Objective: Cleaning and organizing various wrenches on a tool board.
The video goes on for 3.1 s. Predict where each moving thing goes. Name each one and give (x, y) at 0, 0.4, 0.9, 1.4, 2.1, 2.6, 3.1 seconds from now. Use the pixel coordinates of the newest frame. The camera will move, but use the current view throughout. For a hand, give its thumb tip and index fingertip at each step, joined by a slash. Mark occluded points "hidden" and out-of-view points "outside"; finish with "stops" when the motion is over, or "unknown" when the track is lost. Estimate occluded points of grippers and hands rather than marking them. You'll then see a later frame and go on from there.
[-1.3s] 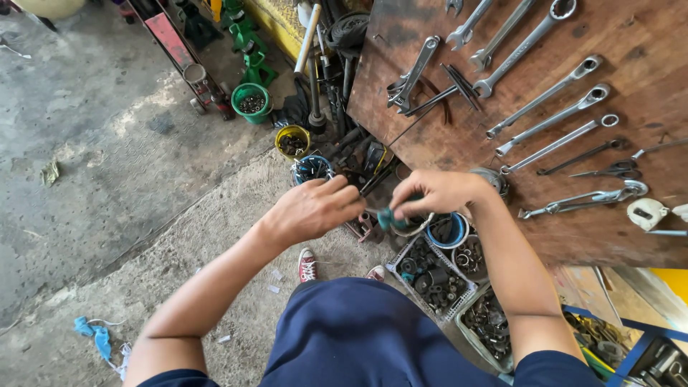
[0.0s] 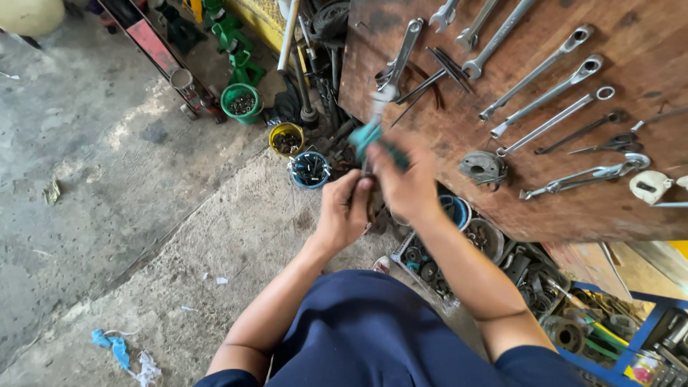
silver combination wrench: (371, 145) (362, 155) (373, 155) (444, 182) (491, 228) (648, 236) outside
small teal rag: (371, 140) (362, 121) (376, 143) (488, 135) (469, 229) (636, 229) outside
left hand: (368, 182)/(367, 197) (363, 192)/(368, 207) (369, 185)/(372, 203) (421, 215)/(411, 227) (487, 208)/(461, 234) (651, 251)/(645, 234) outside
right hand: (375, 149)/(367, 146) (359, 130)/(350, 126) (378, 148)/(370, 145) (491, 141)/(483, 139) (469, 236)/(478, 227) (585, 250)/(566, 230) outside

